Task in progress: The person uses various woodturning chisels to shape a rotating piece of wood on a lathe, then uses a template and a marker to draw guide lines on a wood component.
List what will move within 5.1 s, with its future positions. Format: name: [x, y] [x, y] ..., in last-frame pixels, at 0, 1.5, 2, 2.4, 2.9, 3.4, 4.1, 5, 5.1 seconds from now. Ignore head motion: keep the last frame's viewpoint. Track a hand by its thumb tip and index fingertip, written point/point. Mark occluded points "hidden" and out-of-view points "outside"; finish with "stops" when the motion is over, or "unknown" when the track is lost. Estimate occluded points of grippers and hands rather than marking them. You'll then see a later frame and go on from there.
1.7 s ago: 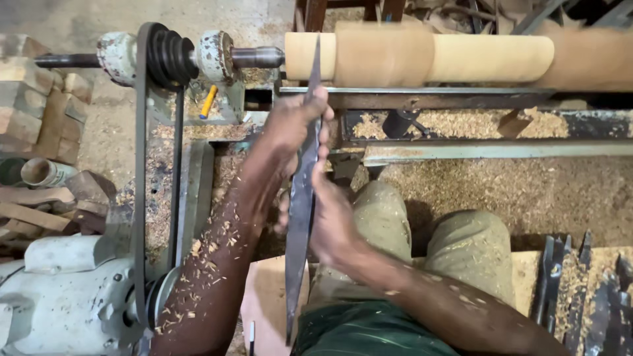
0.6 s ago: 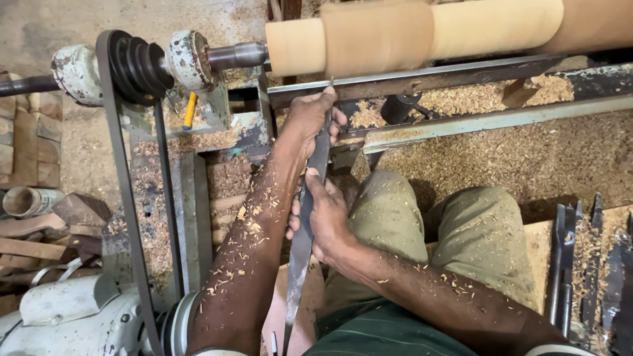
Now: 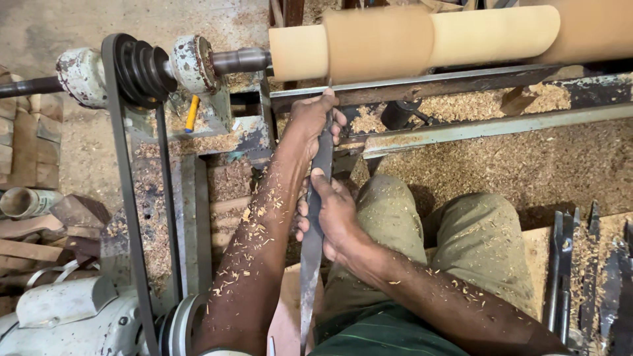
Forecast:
left hand: [333, 92]/[339, 104] [335, 94]/[343, 106] [336, 92]/[344, 105] [335, 96]/[342, 100] [334, 91]/[341, 102] [337, 91]/[344, 104] [342, 87]/[347, 102] stops

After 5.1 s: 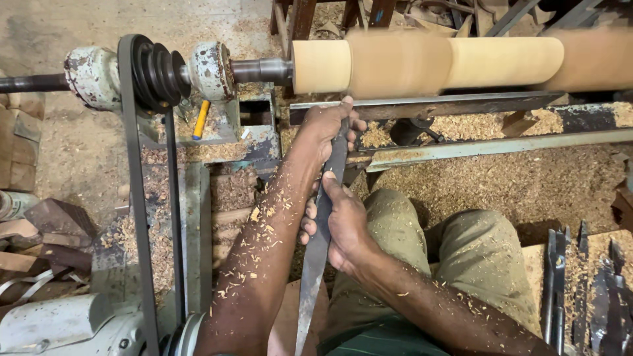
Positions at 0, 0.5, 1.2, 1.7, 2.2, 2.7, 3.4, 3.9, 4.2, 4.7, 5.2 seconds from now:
long flat pointed steel chisel: [322, 218] [307, 219] [307, 217] [307, 215] [304, 214] [299, 214] [434, 202] [455, 210] [456, 204] [445, 206] [439, 208]
left hand: [351, 98]/[356, 115] [350, 106]/[351, 119] [352, 107]/[355, 121] [353, 103]/[356, 120] [352, 104]/[355, 119] [343, 105]/[347, 122] [373, 77]/[397, 78] [405, 108]/[413, 108] [396, 103]/[408, 107] [388, 94]/[403, 109] [392, 90]/[401, 107]
right hand: [329, 176]/[318, 189] [318, 176]/[306, 189] [318, 173]/[306, 188] [319, 171]/[304, 188] [317, 173]/[302, 188] [310, 175]/[298, 190] [464, 262]/[448, 212] [488, 247]/[475, 208] [492, 244]/[478, 206] [476, 244]/[466, 208] [466, 244]/[462, 207]

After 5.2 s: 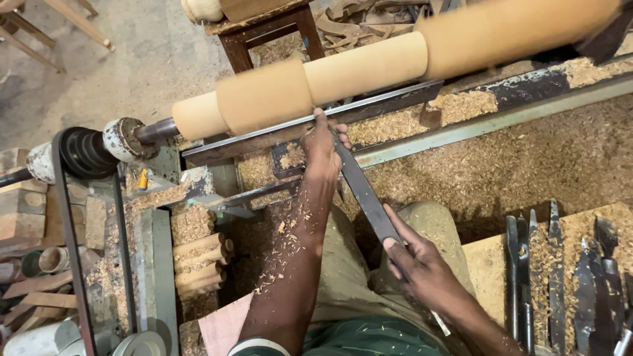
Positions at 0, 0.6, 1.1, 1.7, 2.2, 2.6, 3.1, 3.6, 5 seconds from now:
long flat pointed steel chisel: [374, 213] [390, 206] [380, 214] [376, 213] [395, 202] [393, 204] [385, 212] [391, 211] [408, 202]
left hand: [317, 110]/[334, 122] [312, 115]/[334, 122] [312, 114]/[333, 123] [311, 109]/[328, 122] [308, 115]/[330, 124] [305, 117]/[324, 125] [305, 113]/[323, 123] [306, 113]/[321, 124] [303, 122]/[322, 126]
right hand: [386, 246]/[390, 209] [409, 236]/[403, 198] [392, 245]/[390, 204] [385, 242]/[384, 203] [416, 227]/[409, 193] [416, 228]/[404, 190] [398, 233]/[394, 195] [403, 230]/[398, 192] [426, 217]/[416, 186]

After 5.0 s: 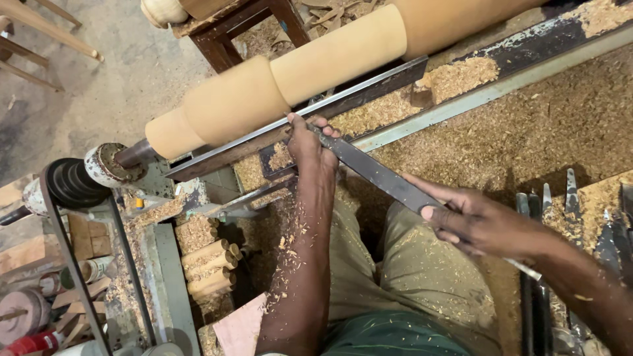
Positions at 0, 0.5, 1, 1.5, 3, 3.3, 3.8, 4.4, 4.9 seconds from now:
long flat pointed steel chisel: [405, 193] [393, 203] [383, 208] [375, 204] [438, 195] [447, 190] [444, 193] [431, 195] [443, 195]
left hand: [289, 118]/[309, 119] [287, 116]/[310, 118] [288, 108]/[306, 116] [287, 107]/[310, 116] [405, 61]/[423, 71] [403, 59]/[421, 72] [407, 59]/[426, 70] stops
right hand: [422, 211]/[412, 174] [409, 227]/[399, 184] [392, 231]/[388, 190] [392, 234]/[386, 193] [435, 223]/[451, 180] [445, 219]/[460, 177] [444, 222]/[460, 181] [427, 223]/[444, 188] [440, 223]/[457, 183]

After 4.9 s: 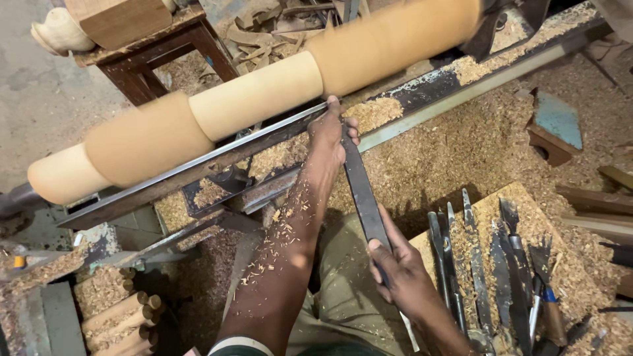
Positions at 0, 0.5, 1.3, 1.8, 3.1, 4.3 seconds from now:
long flat pointed steel chisel: [371, 220] [376, 215] [370, 216] [367, 212] [415, 287] [417, 270]
left hand: [333, 97]/[346, 107] [333, 95]/[347, 110] [338, 95]/[353, 110] [341, 94]/[356, 111] [298, 258]/[305, 249] [345, 243]/[343, 237]
right hand: [370, 247]/[381, 208] [377, 246]/[386, 205] [369, 249]/[383, 208] [369, 245]/[382, 206] [426, 302]/[433, 324] [502, 245]/[498, 239]

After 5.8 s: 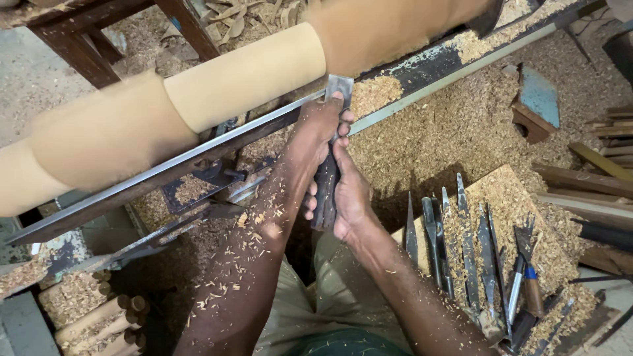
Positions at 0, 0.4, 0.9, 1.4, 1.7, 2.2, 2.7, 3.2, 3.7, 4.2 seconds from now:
wide-blade chisel with dark handle: [329, 153] [316, 153] [305, 152] [301, 149] [293, 146] [277, 139] [278, 141] [289, 192] [267, 170] [274, 149]
left hand: [340, 92]/[347, 112] [337, 94]/[341, 112] [338, 102]/[340, 127] [339, 97]/[337, 110] [335, 96]/[330, 115] [323, 105]/[322, 118] [323, 102]/[318, 118] [279, 155]/[290, 153] [230, 139]/[242, 136] [230, 133]/[241, 131]
right hand: [341, 141]/[319, 168] [329, 142]/[304, 166] [323, 139]/[294, 161] [318, 135]/[291, 155] [313, 134]/[284, 149] [298, 128]/[266, 131] [298, 136]/[262, 141] [317, 217]/[312, 175] [283, 180]/[277, 148] [293, 159]/[274, 131]

